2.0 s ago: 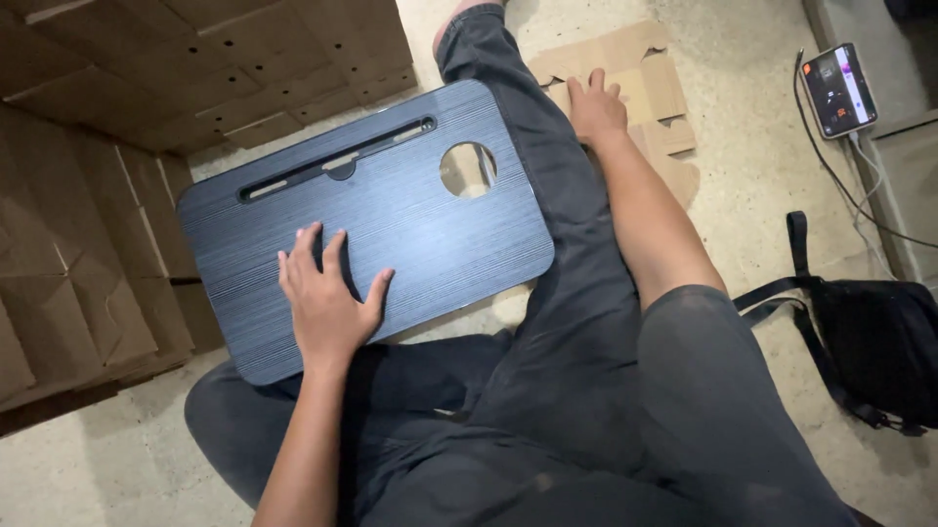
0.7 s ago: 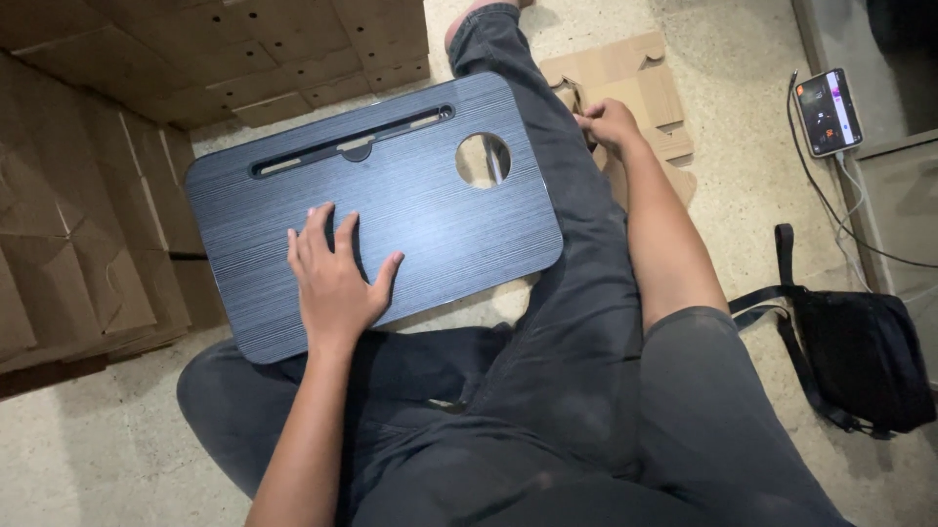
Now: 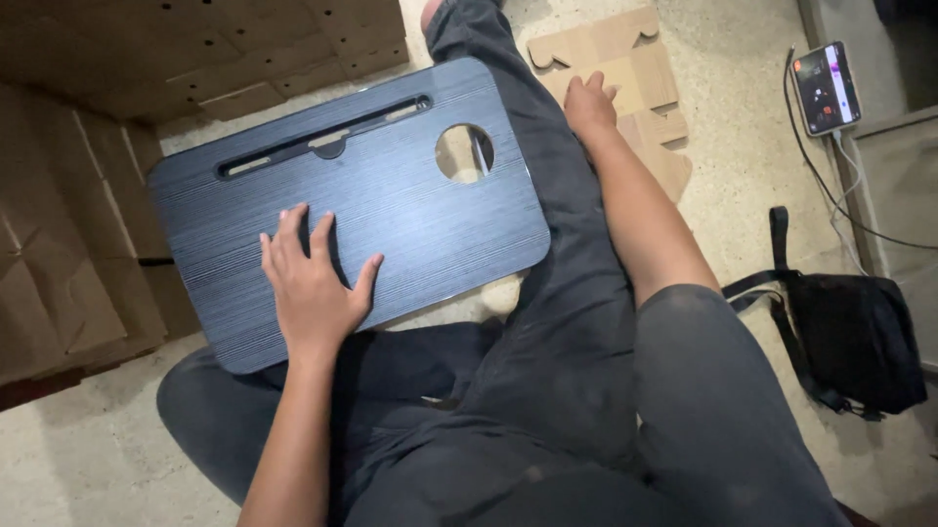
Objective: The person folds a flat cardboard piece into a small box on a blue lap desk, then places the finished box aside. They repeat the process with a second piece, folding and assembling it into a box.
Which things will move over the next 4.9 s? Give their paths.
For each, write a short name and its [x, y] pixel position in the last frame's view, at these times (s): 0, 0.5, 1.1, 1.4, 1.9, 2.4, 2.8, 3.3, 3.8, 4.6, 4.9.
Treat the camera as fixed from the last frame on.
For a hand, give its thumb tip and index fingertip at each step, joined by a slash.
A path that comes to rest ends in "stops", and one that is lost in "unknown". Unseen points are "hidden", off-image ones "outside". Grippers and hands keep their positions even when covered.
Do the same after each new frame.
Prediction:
flat die-cut cardboard box blank: [619, 97] [649, 94] [648, 95] [650, 96] [646, 97] [653, 82] [702, 73] [694, 63] [359, 206] [327, 252] [303, 266]
left hand: [378, 254]/[328, 219] [376, 253]/[329, 219] [374, 254]/[326, 220] [373, 253]/[327, 221] [372, 255]/[327, 221] [373, 256]/[328, 224] [373, 258]/[325, 225] [320, 260]/[306, 235] [258, 291]/[210, 262] [408, 243]/[360, 185] [358, 240]/[332, 181]
right hand: [574, 94]/[575, 95] [575, 110]/[606, 99] [578, 103]/[609, 97] [590, 107]/[608, 97] [602, 98]/[605, 97] [646, 62]/[654, 70] [736, 47]/[720, 45] [816, 105]/[833, 60] [505, 200]/[481, 164] [464, 220]/[442, 174] [397, 293]/[385, 221]

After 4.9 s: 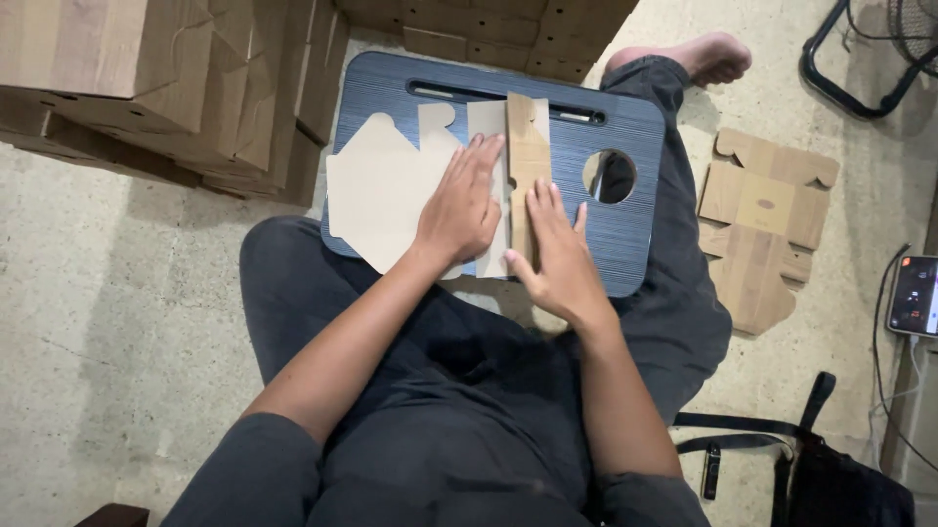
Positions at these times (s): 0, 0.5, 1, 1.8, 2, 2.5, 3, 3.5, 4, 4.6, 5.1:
flat die-cut cardboard box blank: [451, 190] [448, 188] [446, 187] [446, 188] [446, 187] [447, 187] [446, 189] [451, 190] [489, 180] [493, 179] [473, 178]
left hand: [493, 197]/[501, 140] [521, 207]/[517, 152] [516, 207]/[516, 152] [516, 206]/[515, 152] [517, 207]/[514, 151] [514, 207]/[514, 151] [515, 206]/[514, 152] [500, 195]/[503, 146] [479, 240]/[474, 186] [400, 159]/[429, 138] [472, 213]/[457, 159]
right hand: [506, 255]/[526, 193] [496, 268]/[529, 217] [485, 205]/[520, 157] [492, 218]/[522, 167] [492, 255]/[524, 207] [496, 218]/[527, 172] [500, 252]/[535, 210] [537, 243]/[550, 191] [631, 215]/[620, 212] [548, 254]/[509, 196] [493, 245]/[500, 205]

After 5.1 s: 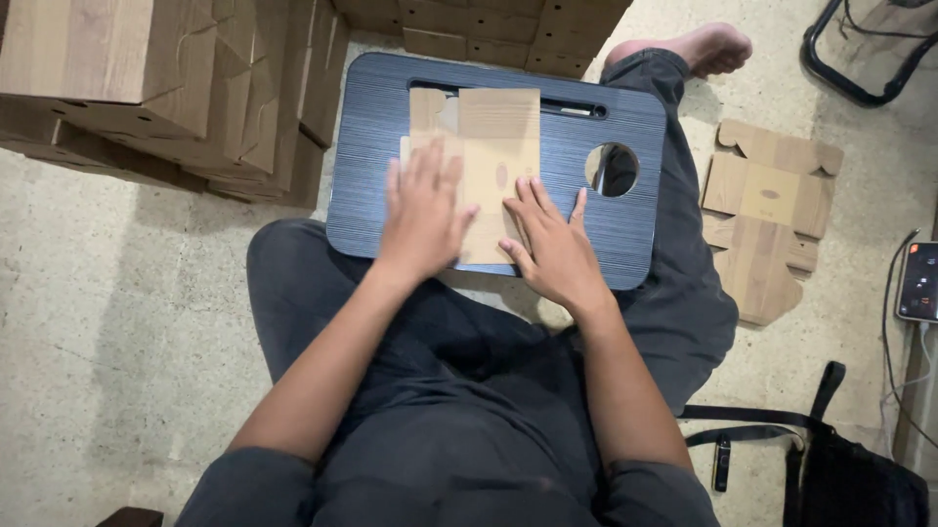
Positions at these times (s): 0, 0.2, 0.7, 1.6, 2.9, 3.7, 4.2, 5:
flat die-cut cardboard box blank: [478, 176] [478, 174] [478, 175] [477, 174] [484, 179] [526, 183] [517, 188] [525, 185]
left hand: [478, 210]/[462, 157] [497, 214]/[469, 162] [498, 216]/[473, 163] [498, 215]/[473, 161] [506, 206]/[440, 147] [545, 204]/[526, 173] [415, 156]/[377, 135] [538, 214]/[534, 165]
right hand: [499, 242]/[505, 201] [498, 252]/[508, 201] [482, 196]/[512, 148] [490, 221]/[518, 170] [517, 223]/[540, 180] [613, 197]/[601, 182] [605, 205]/[610, 195] [557, 210]/[589, 174]

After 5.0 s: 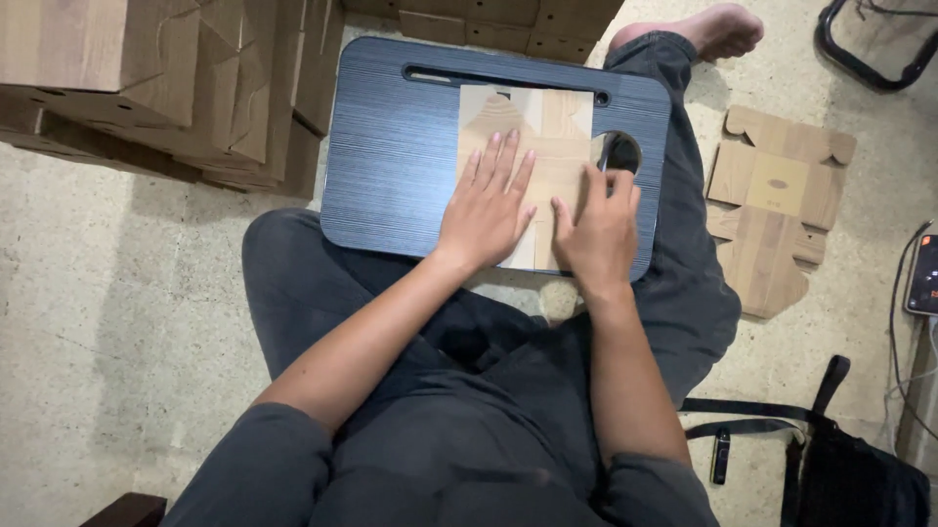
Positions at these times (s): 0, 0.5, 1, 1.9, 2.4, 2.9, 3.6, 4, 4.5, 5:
flat die-cut cardboard box blank: [523, 176] [522, 173] [522, 175] [522, 174] [523, 173] [525, 174] [474, 182] [457, 174] [438, 170] [437, 170]
left hand: [536, 205]/[532, 154] [512, 239]/[509, 178] [510, 178]/[501, 117] [511, 176]/[500, 120] [496, 238]/[488, 176] [510, 250]/[477, 172] [488, 235]/[505, 189] [540, 246]/[558, 191] [513, 237]/[521, 192] [510, 251]/[529, 213]
right hand: [556, 201]/[588, 164] [518, 206]/[528, 158] [517, 208]/[525, 160] [517, 208]/[525, 160] [515, 208]/[525, 160] [526, 232]/[576, 150] [571, 219]/[588, 154] [609, 215]/[593, 189] [576, 233]/[558, 214] [536, 217]/[580, 166]

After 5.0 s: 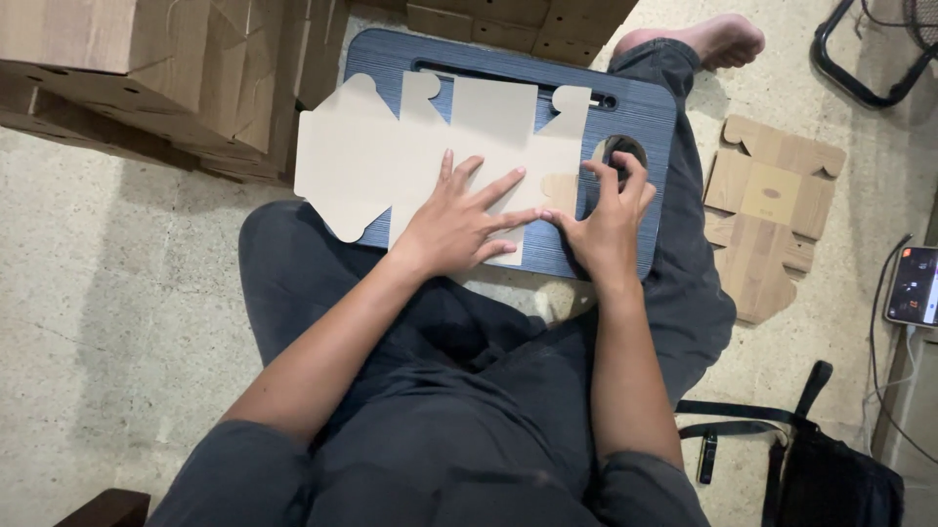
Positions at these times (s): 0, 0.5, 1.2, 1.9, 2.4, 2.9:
left hand: [517, 250]/[536, 213] [517, 267]/[535, 218] [502, 279]/[532, 218] [476, 253]/[496, 212] [488, 207]/[463, 154] [498, 219]/[466, 150]
right hand: [542, 217]/[588, 168] [546, 218]/[590, 160] [548, 222]/[584, 168] [575, 250]/[557, 221] [508, 226]/[556, 188] [508, 230]/[556, 173]

